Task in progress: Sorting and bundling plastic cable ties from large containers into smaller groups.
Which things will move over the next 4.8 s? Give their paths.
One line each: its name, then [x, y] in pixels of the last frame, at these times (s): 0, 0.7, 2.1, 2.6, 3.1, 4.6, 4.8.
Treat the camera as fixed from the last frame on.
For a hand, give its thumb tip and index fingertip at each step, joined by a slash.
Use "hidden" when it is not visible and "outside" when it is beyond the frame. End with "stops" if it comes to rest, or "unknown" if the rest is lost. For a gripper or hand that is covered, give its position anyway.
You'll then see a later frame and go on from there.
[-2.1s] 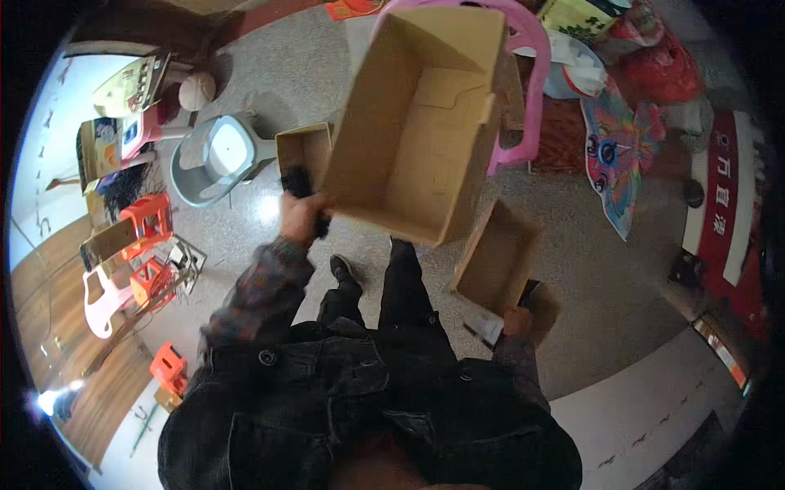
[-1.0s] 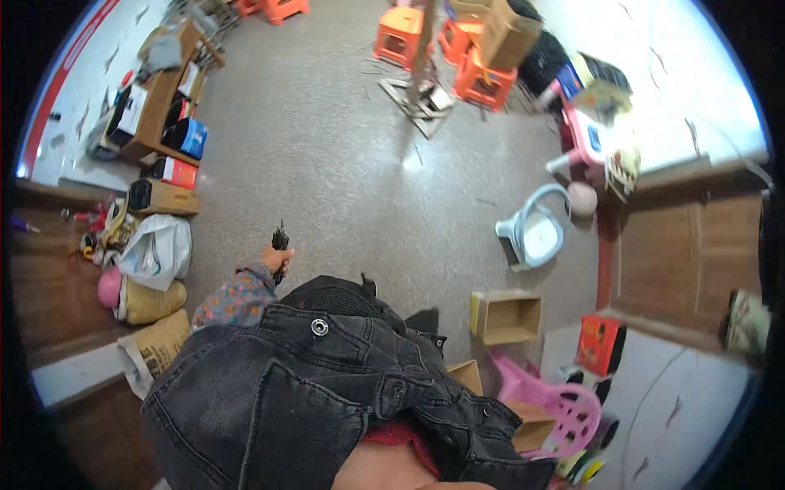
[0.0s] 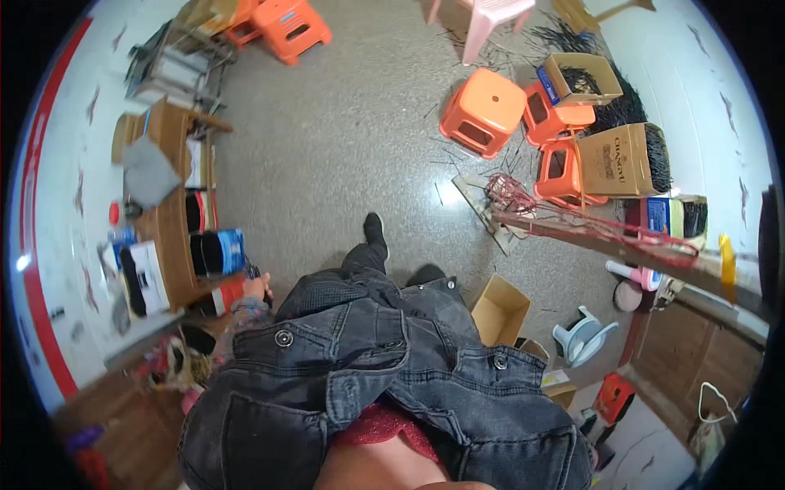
small open cardboard box: [500, 311] [463, 168] [490, 110] [500, 102] [470, 121] [513, 107] [513, 107]
dark blue cardboard box: [532, 354] [443, 251] [404, 179] [405, 147] stops
thick bundle of black cable ties: [256, 282] [303, 8] outside [603, 21] [600, 34] [570, 45] [575, 37]
left hand: [267, 273]/[264, 284] [317, 12]/[311, 12] outside [605, 29]/[602, 27] [598, 39]/[597, 38] [574, 49]/[570, 50] [575, 38]/[572, 40]
right hand: [495, 362]/[505, 362] [445, 193]/[439, 203] [423, 136]/[426, 140] [527, 76]/[524, 84] [485, 90]/[484, 95] [569, 43]/[570, 54] [568, 24]/[569, 38]

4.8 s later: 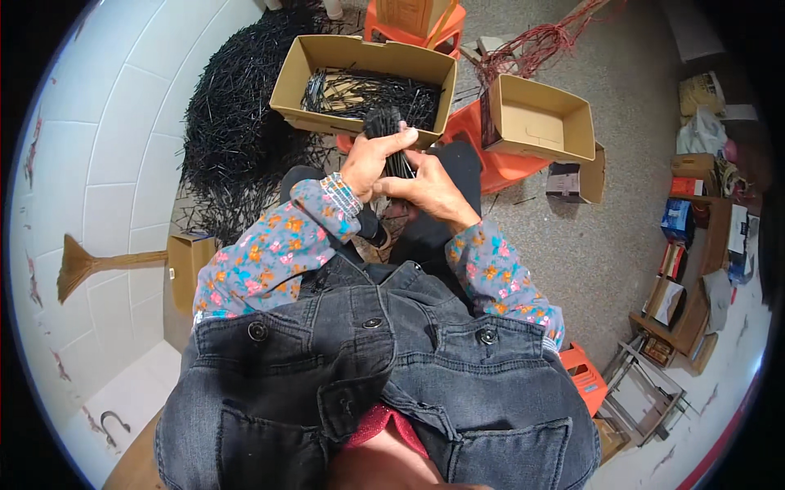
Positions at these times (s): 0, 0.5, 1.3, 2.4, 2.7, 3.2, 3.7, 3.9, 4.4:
thick bundle of black cable ties: [390, 145] [535, 119] hidden hidden hidden hidden hidden hidden hidden
gathered bundle of black cable ties: hidden hidden hidden hidden [368, 59] [364, 155] [346, 158] stops
left hand: [413, 136]/[415, 138] [384, 152]/[377, 132] [304, 186]/[294, 179] [309, 182]/[300, 180] [309, 178]/[299, 176] [355, 137]/[367, 132] [331, 144]/[342, 125] [333, 145]/[341, 127] [332, 145]/[341, 132]
right hand: [382, 184]/[385, 160] [523, 132]/[526, 144] [515, 132]/[519, 135] [369, 85]/[374, 80] [372, 65]/[376, 70] [360, 142]/[352, 156] [352, 158]/[346, 171] [354, 158]/[348, 168] [359, 156]/[353, 168]

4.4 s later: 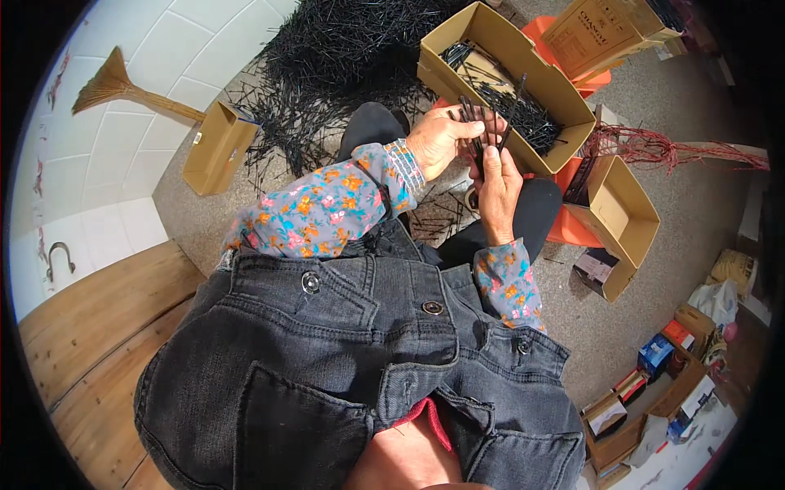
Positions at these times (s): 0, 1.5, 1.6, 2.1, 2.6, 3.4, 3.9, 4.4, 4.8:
gathered bundle of black cable ties: [483, 140] [490, 147] [490, 147] [473, 159] [446, 155] [454, 153] [453, 149] [456, 149] [446, 146]
left hand: [482, 122]/[493, 116] [484, 135]/[483, 132] [483, 134]/[483, 131] [477, 139]/[478, 163] [467, 152]/[470, 166] [482, 170]/[480, 173] [474, 155]/[475, 162] [475, 161]/[476, 165] [469, 142]/[477, 155]
right hand: [494, 148]/[478, 153] [502, 150]/[488, 151] [503, 150]/[490, 152] [492, 151]/[491, 155] [538, 146]/[526, 142] [514, 141]/[503, 133] [521, 149]/[503, 148] [512, 134]/[504, 138] [504, 147]/[504, 135]

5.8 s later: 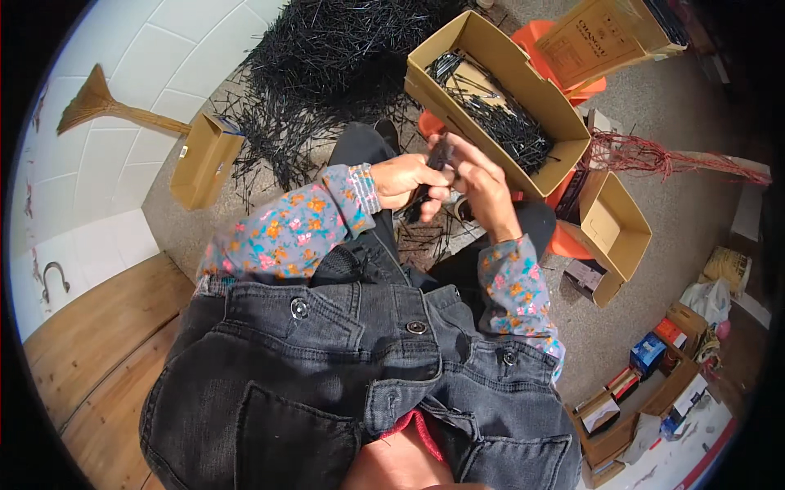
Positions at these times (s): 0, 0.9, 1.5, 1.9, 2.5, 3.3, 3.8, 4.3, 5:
gathered bundle of black cable ties: [428, 178] [361, 138] [380, 127] [440, 145] [427, 157] [394, 127] [400, 137] [405, 151] [412, 163]
handful of black cable ties: hidden hidden [520, 110] [495, 161] [487, 183] [484, 177] [481, 193] [469, 170] [454, 187]
left hand: [455, 168]/[456, 187] [366, 132]/[376, 141] [410, 122]/[417, 124] [485, 157]/[484, 153] [476, 163]/[476, 159] [418, 92]/[426, 112] [443, 122]/[450, 124] [440, 139]/[434, 160] [455, 151]/[459, 188]
right hand: [464, 166]/[450, 141] [479, 98]/[475, 89] [514, 118]/[508, 128] [495, 164]/[474, 167] [493, 186]/[476, 183] [480, 184]/[470, 187] [490, 189]/[458, 198] [495, 195]/[491, 170] [497, 195]/[482, 170]

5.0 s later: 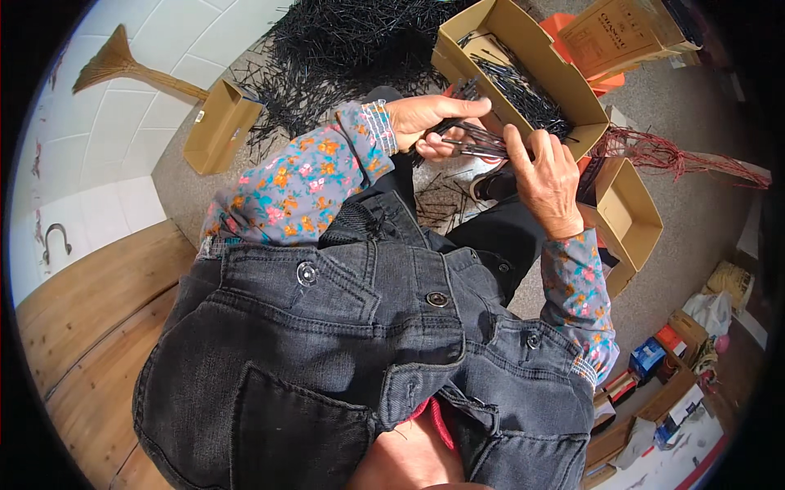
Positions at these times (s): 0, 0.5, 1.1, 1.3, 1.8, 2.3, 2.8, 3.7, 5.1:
gathered bundle of black cable ties: [444, 116] [454, 114] [461, 118] [462, 115] [422, 87] [464, 153] [406, 108] [416, 107] [440, 105]
handful of black cable ties: [483, 142] [507, 123] [508, 127] [503, 125] [519, 142] hidden hidden hidden hidden
handful of black cable ties: hidden hidden hidden hidden hidden hidden hidden [548, 63] [505, 139]
left hand: [487, 108]/[488, 145] [498, 114]/[492, 120] [509, 122]/[499, 124] [508, 117]/[502, 122] [451, 64]/[458, 86] [487, 161]/[483, 181] [416, 103]/[424, 109] [437, 103]/[440, 111] [484, 123]/[486, 114]
right hand: [524, 156]/[512, 126] [526, 140]/[528, 118] [524, 144]/[525, 122] [516, 146]/[520, 125] [526, 144]/[530, 135] [499, 160]/[492, 149] [502, 84]/[504, 77] [543, 63]/[533, 64] [500, 141]/[484, 144]

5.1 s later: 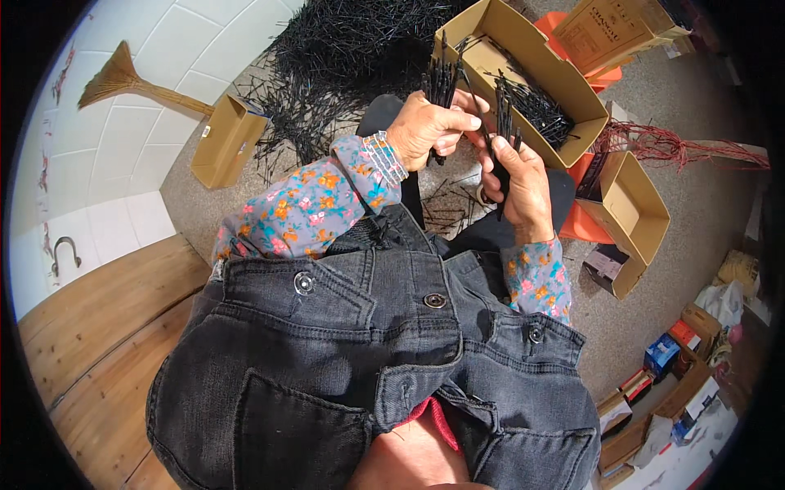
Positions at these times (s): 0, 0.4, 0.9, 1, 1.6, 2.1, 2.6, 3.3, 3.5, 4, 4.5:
gathered bundle of black cable ties: [438, 108] [446, 111] [437, 110] [437, 113] [445, 99] [452, 111] [451, 110] [411, 90] [430, 123] [440, 151] [461, 155]
handful of black cable ties: [504, 137] [506, 135] [508, 131] [508, 131] [507, 130] [503, 137] [496, 138] [509, 141] [507, 141] [466, 139] hidden
left hand: [482, 122]/[484, 113] [488, 123]/[484, 116] [475, 107]/[470, 112] [475, 110]/[471, 116] [484, 88]/[476, 100] [492, 111]/[486, 117] [494, 114]/[485, 120] [433, 74]/[435, 88] [458, 100]/[458, 119] [483, 120]/[483, 172] [496, 155]/[501, 182]
right hand: [499, 139]/[484, 144] [500, 135]/[490, 141] [495, 135]/[491, 140] [495, 135]/[491, 140] [495, 137]/[491, 139] [496, 138]/[487, 137] [487, 142]/[479, 145] [506, 141]/[492, 142] [502, 140]/[489, 141] [495, 150]/[493, 135] [513, 158]/[511, 136]

